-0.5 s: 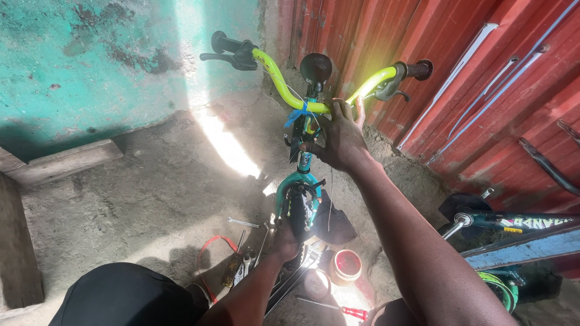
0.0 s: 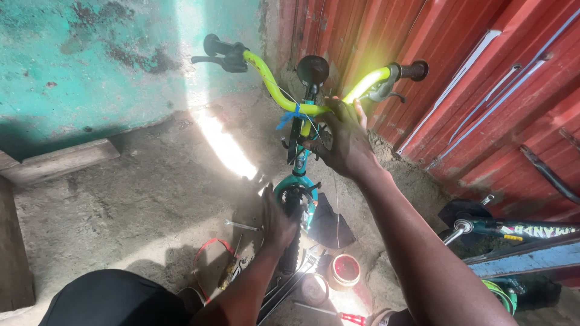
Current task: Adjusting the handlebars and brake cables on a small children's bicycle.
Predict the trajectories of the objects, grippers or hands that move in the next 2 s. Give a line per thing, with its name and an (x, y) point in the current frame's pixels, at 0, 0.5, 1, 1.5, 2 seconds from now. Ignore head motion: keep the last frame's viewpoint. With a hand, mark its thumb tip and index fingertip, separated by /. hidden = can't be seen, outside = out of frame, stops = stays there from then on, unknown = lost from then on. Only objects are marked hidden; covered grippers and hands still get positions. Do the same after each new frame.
small teal children's bicycle with neon yellow handlebars: (302, 152) (303, 151) (306, 159) (314, 157) (313, 156)
left hand: (308, 208)/(274, 187) (299, 215)/(291, 180) (289, 217)/(278, 195) (285, 215)/(272, 199) (290, 215)/(275, 203)
right hand: (304, 141)/(317, 124) (276, 181)/(280, 174) (270, 191)/(271, 193) (268, 193)/(272, 189) (260, 187)/(267, 182)

